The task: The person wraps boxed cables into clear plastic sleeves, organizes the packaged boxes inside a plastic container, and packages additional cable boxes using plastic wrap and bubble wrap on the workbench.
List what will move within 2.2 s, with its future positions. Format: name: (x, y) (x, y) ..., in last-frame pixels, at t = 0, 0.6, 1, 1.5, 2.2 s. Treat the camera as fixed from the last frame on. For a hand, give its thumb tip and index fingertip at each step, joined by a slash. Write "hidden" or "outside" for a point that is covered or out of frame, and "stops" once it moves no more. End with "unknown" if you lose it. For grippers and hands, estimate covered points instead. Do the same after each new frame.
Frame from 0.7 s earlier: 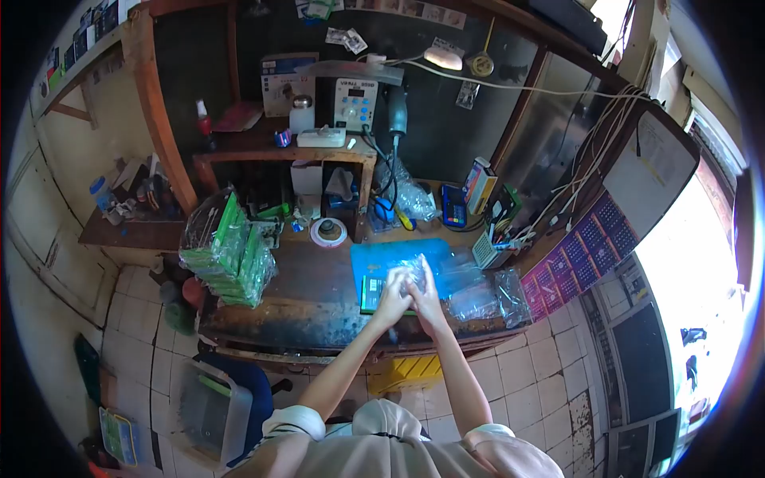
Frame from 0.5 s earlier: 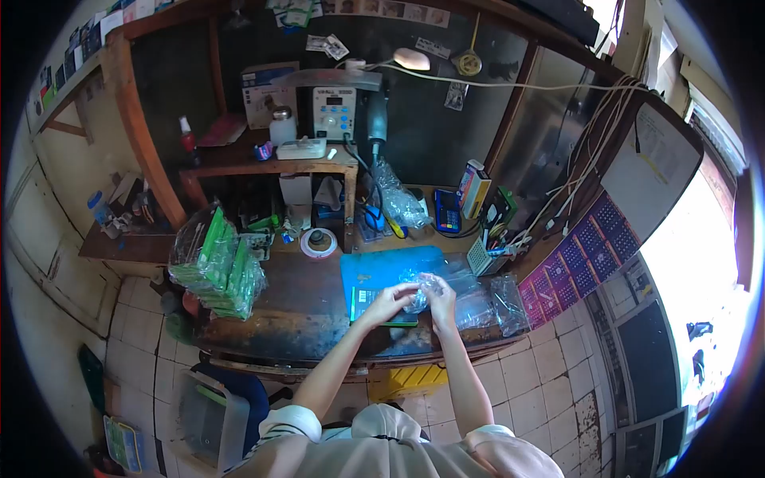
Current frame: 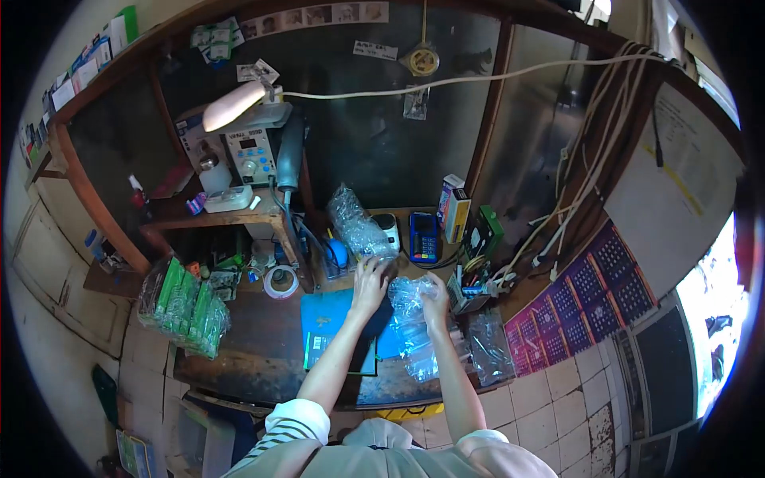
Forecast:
small crumpled piece of bubble wrap: (410, 296) (386, 272) (373, 266) hidden hidden
left hand: (386, 277)/(388, 263) (369, 276)/(376, 265) (367, 273)/(363, 262) (367, 276)/(371, 270) (355, 266)/(356, 262)
right hand: (421, 291)/(425, 275) (387, 263)/(391, 245) (386, 270)/(389, 251) (386, 260)/(382, 248) (375, 263)/(375, 250)

